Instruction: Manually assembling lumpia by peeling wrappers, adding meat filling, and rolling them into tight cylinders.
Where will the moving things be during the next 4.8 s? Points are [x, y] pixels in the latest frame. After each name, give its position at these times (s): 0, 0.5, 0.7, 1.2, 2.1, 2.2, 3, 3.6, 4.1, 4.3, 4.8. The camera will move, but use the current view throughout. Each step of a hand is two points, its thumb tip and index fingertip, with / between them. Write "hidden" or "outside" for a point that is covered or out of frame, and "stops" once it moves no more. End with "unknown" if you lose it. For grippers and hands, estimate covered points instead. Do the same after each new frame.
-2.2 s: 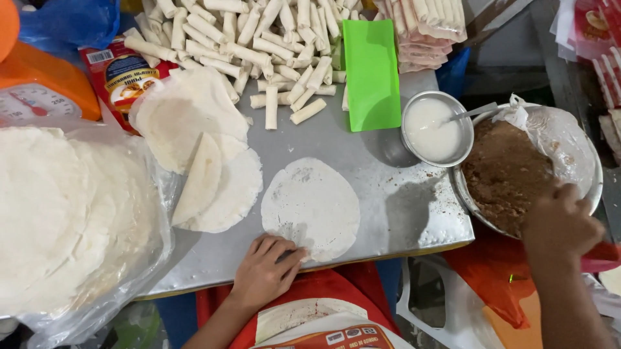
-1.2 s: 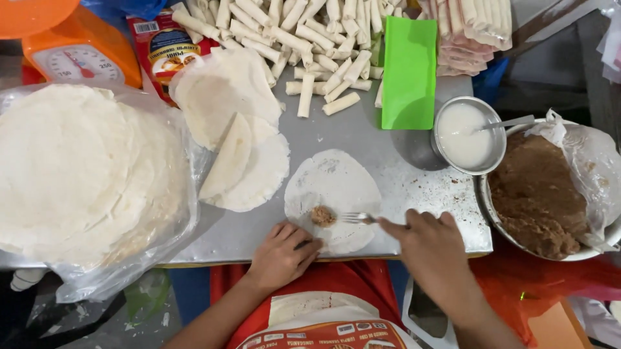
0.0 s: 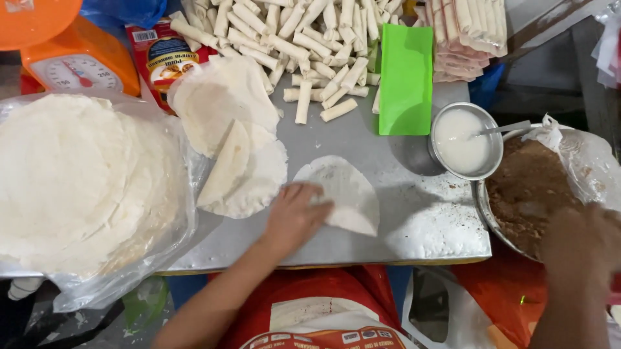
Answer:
metal fork: [409, 213] [463, 207] stops
lumpia wrapper: [337, 196] [334, 185] [330, 188] [330, 188] [324, 199] [324, 199] [328, 191] [328, 172] [334, 6] hidden hidden
lumpia wrapper: [256, 175] [256, 175] [256, 175] [256, 175] [256, 175] [256, 175] [256, 175] [256, 175] [256, 175] [280, 179] [347, 183]
lumpia wrapper: [226, 165] [226, 165] [226, 165] [226, 165] [226, 165] [226, 165] [226, 165] [226, 165] [233, 149] [268, 161] [333, 176]
left hand: [327, 209]/[333, 204] [316, 212]/[323, 181] [320, 220]/[327, 215] [301, 219]/[304, 208] [313, 236]/[323, 218] [314, 227]/[322, 218] [319, 200]/[317, 194] [318, 174]/[323, 171] [233, 175]/[218, 159] [254, 184]/[259, 176] [315, 197]/[323, 187]
right hand: [556, 232]/[558, 231] [324, 219]/[325, 204] [343, 225]/[336, 215] [355, 225]/[350, 208] [334, 239]/[329, 219] [333, 233]/[329, 218] [335, 203]/[335, 195] [338, 176]/[333, 171] [370, 154]/[367, 140] [364, 239]/[361, 247] [327, 204]/[328, 198]

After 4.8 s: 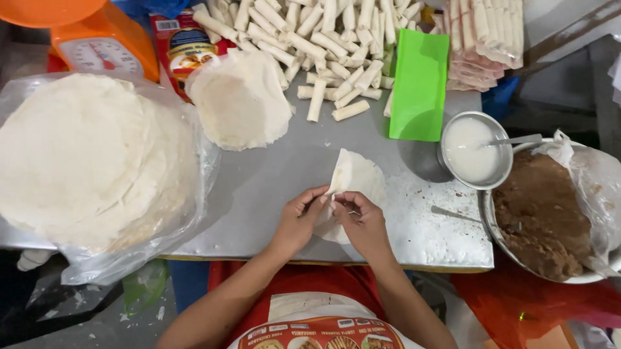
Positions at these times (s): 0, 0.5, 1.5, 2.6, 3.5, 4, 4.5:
lumpia wrapper: [355, 184] [349, 188] [445, 192] [366, 171] [338, 203] stops
lumpia wrapper: [342, 176] [334, 181] [253, 155] [267, 141] stops
left hand: [323, 195]/[331, 187] [324, 212]/[326, 204] [239, 160]/[231, 137] [331, 190]/[344, 181] [321, 239]/[326, 235] [300, 237]/[314, 224] [322, 265]/[320, 257]
right hand: [334, 204]/[335, 198] [330, 201]/[332, 210] [416, 235]/[427, 214] [393, 216]/[389, 202] [326, 200]/[329, 167] [401, 204]/[416, 180] [547, 254]/[545, 260]

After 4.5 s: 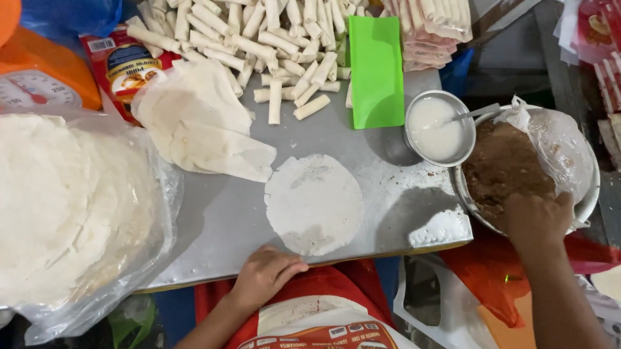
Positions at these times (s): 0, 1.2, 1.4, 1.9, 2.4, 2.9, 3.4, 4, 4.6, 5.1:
metal fork: hidden [329, 217] [352, 208] [506, 174] [495, 186] [357, 213] [423, 214] [511, 216] stops
lumpia wrapper: [313, 205] [313, 205] [313, 205] [313, 205] [313, 205] [313, 205] [314, 198] [311, 185] [312, 186] [303, 199]
left hand: [304, 268]/[301, 260] [302, 251]/[308, 244] [303, 250]/[308, 243] [305, 248]/[307, 246] [305, 250]/[307, 247] [311, 251]/[305, 248] [311, 231]/[315, 228] [310, 216]/[318, 200] [284, 219]/[290, 207] [273, 231]/[286, 220]
right hand: [518, 217]/[518, 223] [377, 226]/[341, 215] [399, 211]/[356, 205] [539, 194]/[515, 182] [523, 195]/[508, 189] [397, 224]/[372, 218] [481, 190]/[474, 189] [317, 215]/[315, 205] [342, 222]/[333, 205] [327, 237]/[314, 213]

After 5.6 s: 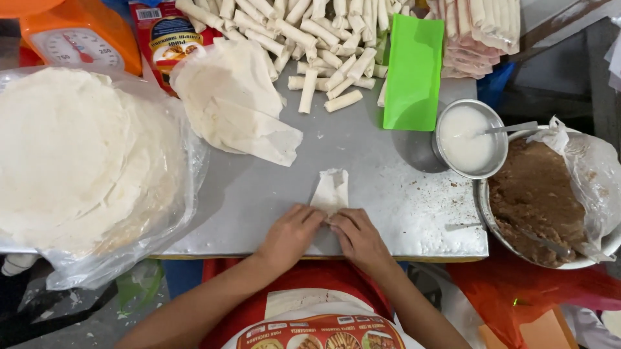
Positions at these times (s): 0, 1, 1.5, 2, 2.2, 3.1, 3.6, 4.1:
lumpia wrapper: [330, 196] [334, 183] [338, 173] hidden hidden hidden hidden hidden
lumpia wrapper: [256, 132] [256, 132] [256, 132] [322, 196] [319, 224] [332, 192] stops
left hand: [316, 219]/[323, 213] [325, 181]/[326, 182] [326, 169]/[331, 164] [318, 173]/[313, 175] [323, 175]/[319, 178] [326, 236]/[328, 226] [334, 251]/[330, 229] [332, 242]/[331, 228]
right hand: [336, 226]/[330, 217] [343, 186]/[340, 180] [340, 187]/[337, 179] [324, 209]/[338, 161] [374, 207]/[372, 200] [327, 186]/[340, 150] [314, 189]/[322, 154] [523, 255]/[526, 257]

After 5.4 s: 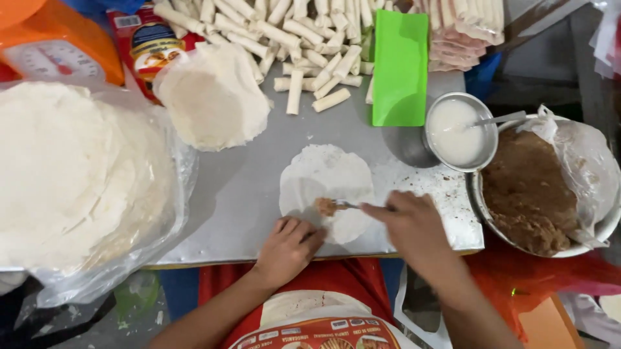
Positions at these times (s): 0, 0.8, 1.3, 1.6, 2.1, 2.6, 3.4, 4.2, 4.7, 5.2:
metal fork: [351, 206] [352, 189] [470, 193] [448, 209] stops
lumpia wrapper: [327, 192] [327, 192] [337, 179] [325, 177] [327, 176] [322, 191] [329, 187] [331, 180] [335, 163] [344, 126]
left hand: [317, 237]/[321, 234] [318, 235]/[318, 239] [323, 174]/[326, 162] [321, 205]/[328, 195] [299, 199]/[304, 191] [290, 212]/[300, 207] [324, 203]/[326, 199] [322, 180]/[322, 178] [327, 165]/[329, 162] [246, 140]/[244, 132]
right hand: [401, 215]/[367, 209] [389, 198]/[366, 194] [471, 219]/[467, 201] [328, 212]/[331, 204] [360, 216]/[351, 197] [371, 232]/[341, 204] [333, 205]/[330, 202] [337, 185]/[335, 179] [343, 167]/[338, 154] [363, 175]/[362, 155]

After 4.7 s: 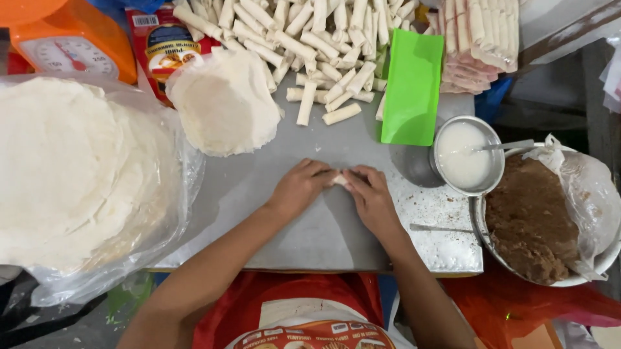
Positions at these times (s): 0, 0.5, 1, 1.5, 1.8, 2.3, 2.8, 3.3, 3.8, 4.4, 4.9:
lumpia wrapper: [340, 179] [353, 146] hidden hidden hidden hidden hidden hidden hidden hidden hidden
small stack of lumpia wrappers: [225, 103] [221, 102] [300, 186] [312, 211] [305, 207] [306, 216] [307, 245] [227, 130] [221, 134] stops
lumpia wrapper: hidden hidden hidden hidden [323, 242] [321, 251] [326, 243] [386, 224] [354, 171] [319, 206] [319, 206]
left hand: [332, 181]/[334, 178] [252, 150]/[250, 141] [273, 213]/[275, 208] [295, 245]/[285, 227] [279, 227]/[284, 212] [296, 212]/[300, 205] [298, 218]/[304, 214] [242, 165]/[220, 121] [335, 210]/[337, 208] [308, 251]/[315, 243] [310, 252]/[313, 251]
right hand: [347, 184]/[343, 170] [368, 195]/[368, 175] [341, 212]/[331, 206] [310, 252]/[329, 260] [335, 226]/[334, 231] [337, 232]/[331, 227] [333, 233]/[328, 231] [394, 219]/[389, 217] [426, 192]/[418, 175] [322, 207]/[333, 172] [298, 205]/[299, 171]

